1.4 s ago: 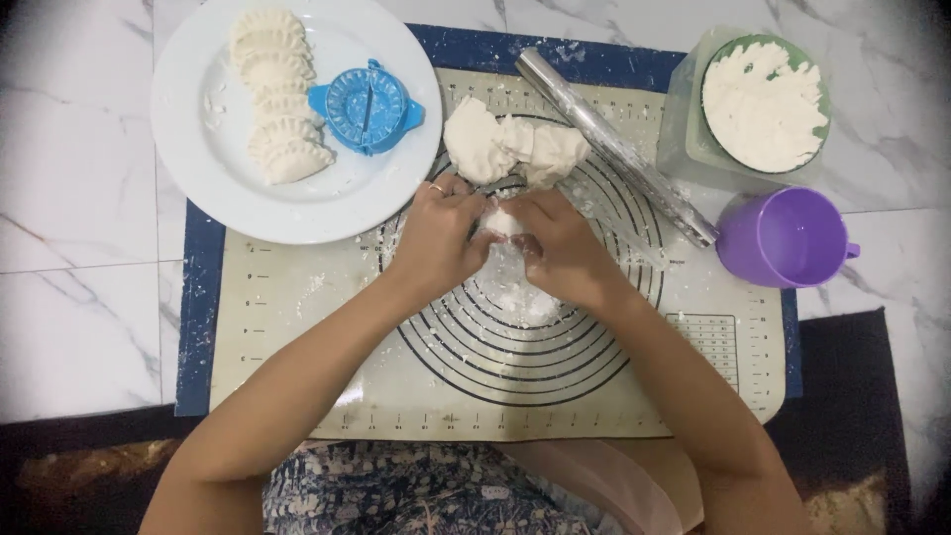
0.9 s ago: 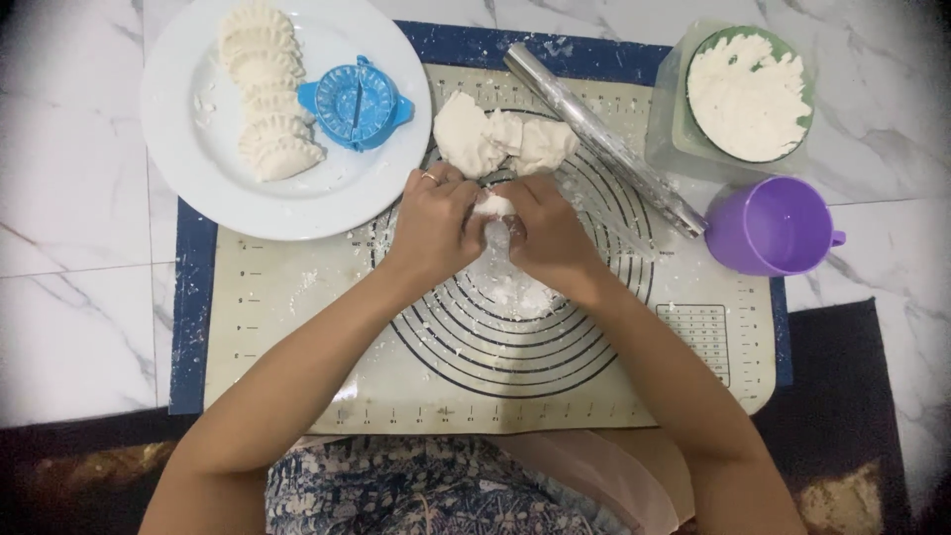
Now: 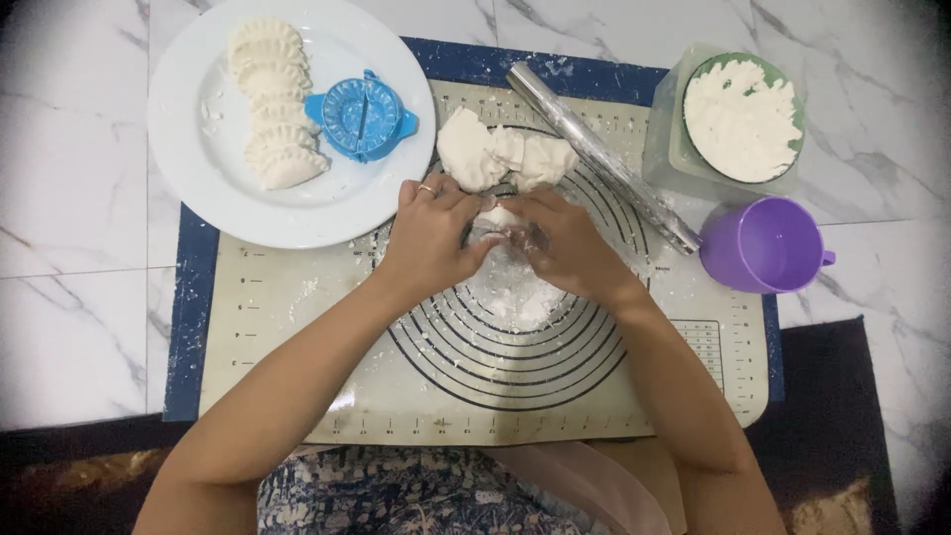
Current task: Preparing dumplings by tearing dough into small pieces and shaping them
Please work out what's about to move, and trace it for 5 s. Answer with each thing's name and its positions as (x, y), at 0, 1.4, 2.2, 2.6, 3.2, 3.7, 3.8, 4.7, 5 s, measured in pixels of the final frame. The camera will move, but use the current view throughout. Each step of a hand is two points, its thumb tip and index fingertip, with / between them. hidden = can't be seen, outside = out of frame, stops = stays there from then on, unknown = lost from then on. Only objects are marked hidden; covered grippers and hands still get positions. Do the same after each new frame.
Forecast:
small white dough piece: (498, 217) (511, 230) (496, 230) (490, 226) (489, 180) (485, 186) (485, 191) (495, 216) (496, 218)
left hand: (496, 241)/(490, 207) (490, 230)/(487, 216) (500, 256)/(493, 184) (493, 248)/(491, 193) (479, 194)/(488, 140) (479, 197)/(476, 157) (485, 199)/(473, 155) (487, 236)/(477, 219) (487, 228)/(475, 219)
right hand: (528, 237)/(496, 205) (548, 250)/(500, 213) (515, 252)/(495, 212) (514, 241)/(486, 206) (502, 196)/(488, 167) (519, 206)/(483, 171) (503, 215)/(482, 180) (507, 231)/(492, 203) (507, 223)/(496, 206)

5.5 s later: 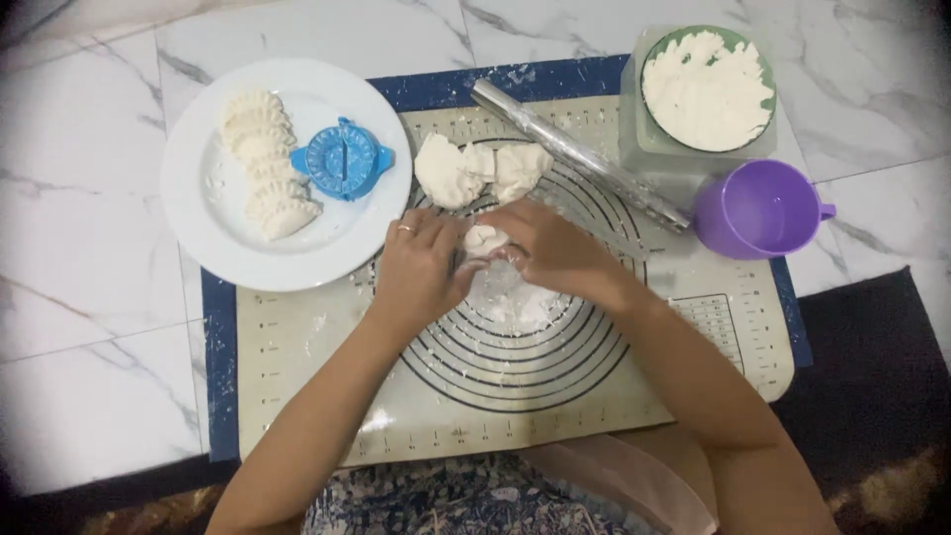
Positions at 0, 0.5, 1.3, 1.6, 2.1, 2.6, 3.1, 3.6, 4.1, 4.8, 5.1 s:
left hand: (482, 263)/(465, 223) (466, 239)/(469, 228) (467, 272)/(463, 226) (474, 275)/(461, 215) (464, 253)/(452, 214) (466, 252)/(456, 230) (475, 276)/(465, 234) (477, 261)/(465, 246) (476, 248)/(461, 244) (482, 270)/(467, 241) (481, 274)/(473, 238)
right hand: (496, 252)/(481, 220) (487, 239)/(468, 220) (502, 261)/(476, 223) (487, 261)/(460, 228) (497, 249)/(466, 220) (493, 265)/(471, 235) (494, 275)/(474, 233) (491, 259)/(476, 236) (495, 241)/(475, 225) (509, 260)/(483, 241) (497, 258)/(487, 233)

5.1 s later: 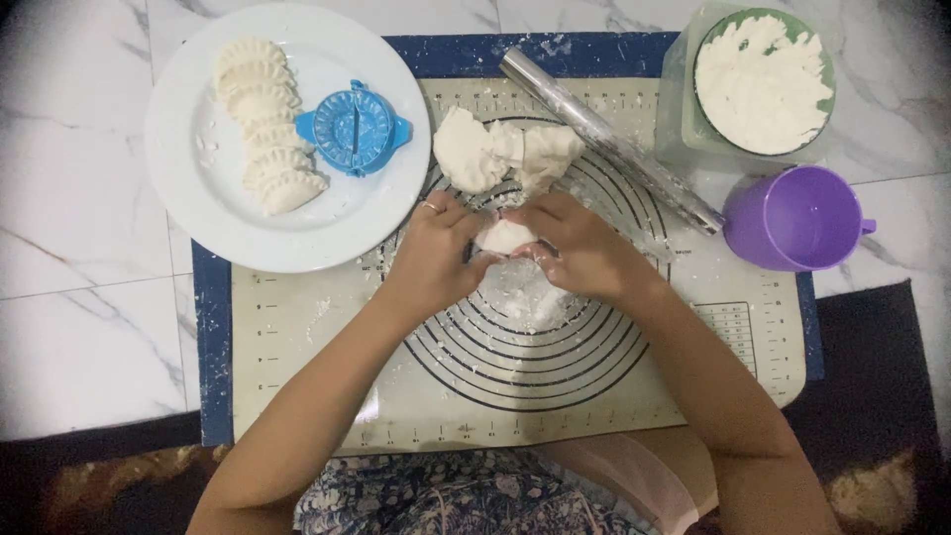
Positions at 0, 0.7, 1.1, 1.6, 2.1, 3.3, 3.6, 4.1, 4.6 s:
left hand: (499, 260)/(495, 221) (498, 236)/(490, 223) (490, 230)/(493, 208) (491, 236)/(498, 194) (512, 267)/(488, 194) (490, 239)/(482, 204) (493, 248)/(484, 208) (491, 250)/(486, 217) (499, 233)/(486, 211)
right hand: (519, 246)/(510, 217) (519, 229)/(506, 217) (548, 240)/(503, 205) (523, 260)/(497, 215) (527, 258)/(498, 210) (512, 242)/(487, 216) (513, 250)/(506, 219) (510, 243)/(495, 212) (516, 235)/(498, 207)

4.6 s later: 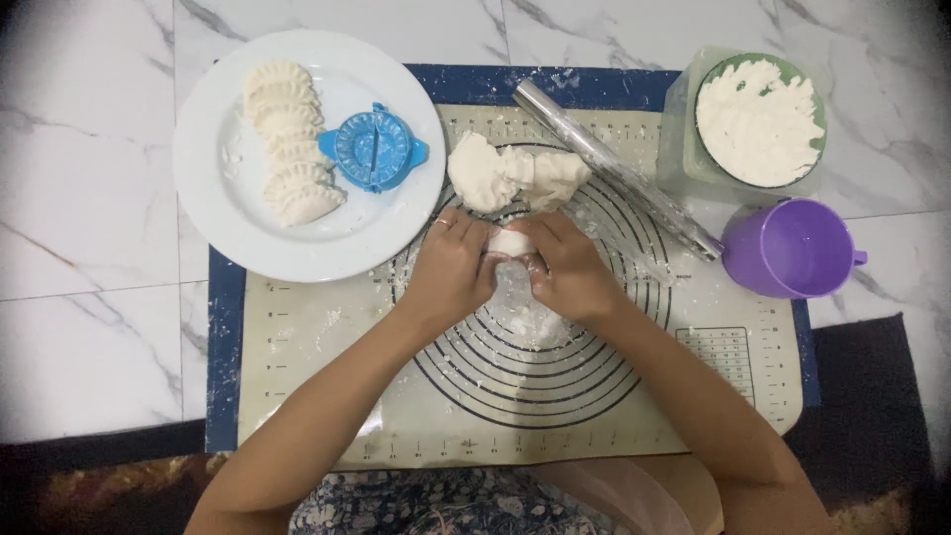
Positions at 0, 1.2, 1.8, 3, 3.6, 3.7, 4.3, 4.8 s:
clear plastic knife: (633, 256) (633, 256) (633, 256) hidden (628, 250) (629, 251) (628, 266) (530, 267)
left hand: (508, 253)/(496, 232) (507, 276)/(492, 237) (511, 280)/(503, 246) (496, 254)/(492, 230) (501, 274)/(494, 235) (498, 272)/(493, 235) (497, 262)/(487, 232) (495, 267)/(482, 251)
right hand: (524, 256)/(507, 228) (532, 267)/(516, 243) (532, 270)/(525, 246) (556, 230)/(560, 211) (602, 248)/(604, 234) (607, 245)/(610, 233) (626, 259)/(625, 262) (544, 284)/(537, 263)

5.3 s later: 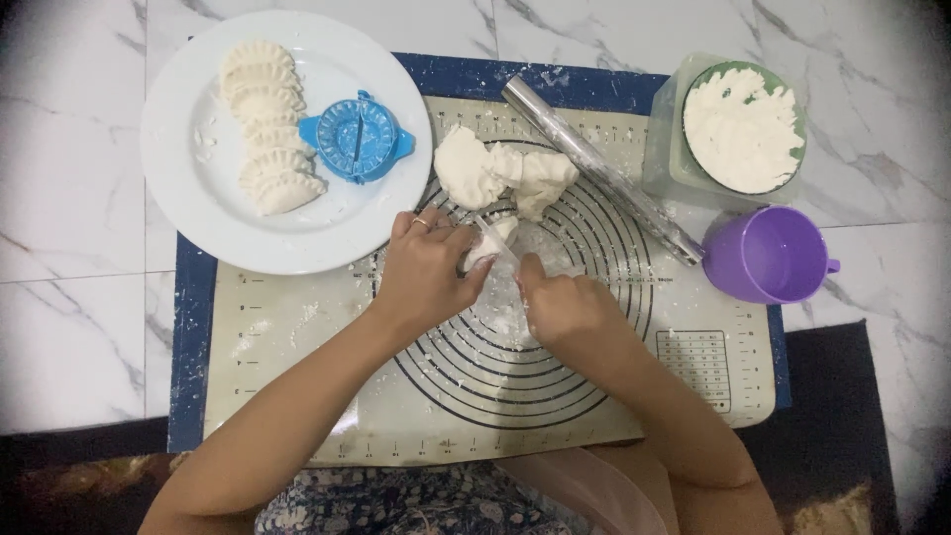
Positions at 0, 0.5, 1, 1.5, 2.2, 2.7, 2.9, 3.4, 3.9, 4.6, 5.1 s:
small white dough piece: hidden hidden hidden (481, 253) (446, 198) (442, 200) hidden hidden hidden hidden hidden
clear plastic knife: (507, 253) (504, 250) (503, 250) (504, 249) (583, 229) (596, 237) (602, 240) (615, 247) stops
left hand: (487, 262)/(476, 246) (486, 259)/(475, 244) (488, 263)/(474, 241) (490, 263)/(475, 240) (456, 211)/(443, 187) (454, 213)/(440, 186) (451, 218)/(444, 185) (456, 220)/(452, 196) stops
right hand: (531, 296)/(539, 288) (524, 276)/(531, 252) (531, 278)/(530, 254) (529, 279)/(532, 267) (610, 254)/(596, 250) (543, 238)/(539, 206) (522, 250)/(517, 209) (507, 273)/(491, 245) (516, 258)/(494, 214) (506, 258)/(485, 231) (510, 246)/(496, 219)

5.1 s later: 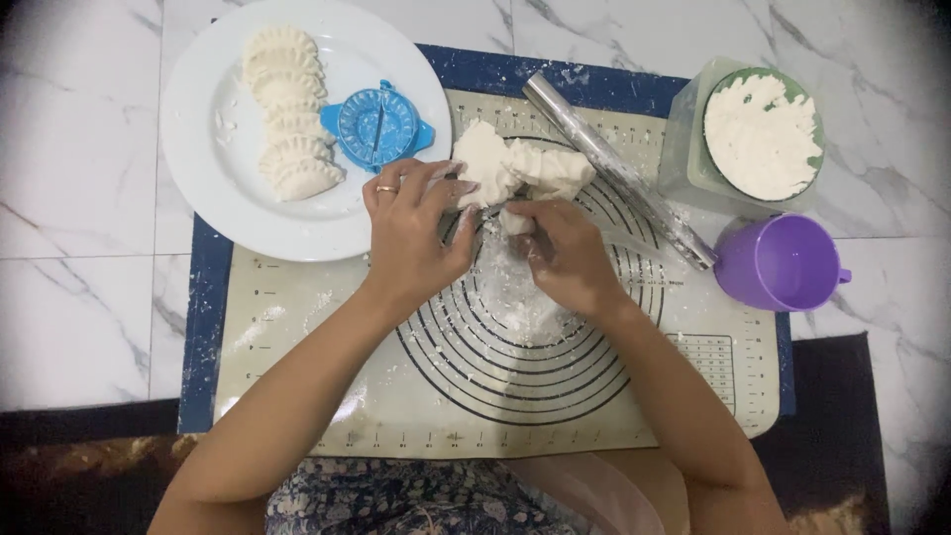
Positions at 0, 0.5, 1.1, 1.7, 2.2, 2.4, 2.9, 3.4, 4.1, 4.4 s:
small white dough piece: (517, 223) (499, 232) (504, 240) (506, 246) (509, 260) (508, 260) (508, 253) (505, 253) (501, 254) (498, 258)
left hand: (473, 209)/(473, 191) (470, 208)/(469, 188) (471, 205)/(466, 189) (500, 270)/(492, 227) (494, 281)/(493, 239) (496, 279)/(494, 240) (489, 256)/(491, 243) (488, 269)/(488, 241) (491, 277)/(487, 246) (494, 276)/(486, 253)
right hand: (524, 240)/(513, 214) (501, 255)/(495, 221) (499, 252)/(498, 230) (511, 271)/(509, 233) (517, 286)/(512, 239) (518, 283)/(512, 241) (524, 275)/(513, 236) (517, 276)/(511, 236) (515, 272)/(509, 240) (515, 271)/(512, 257)

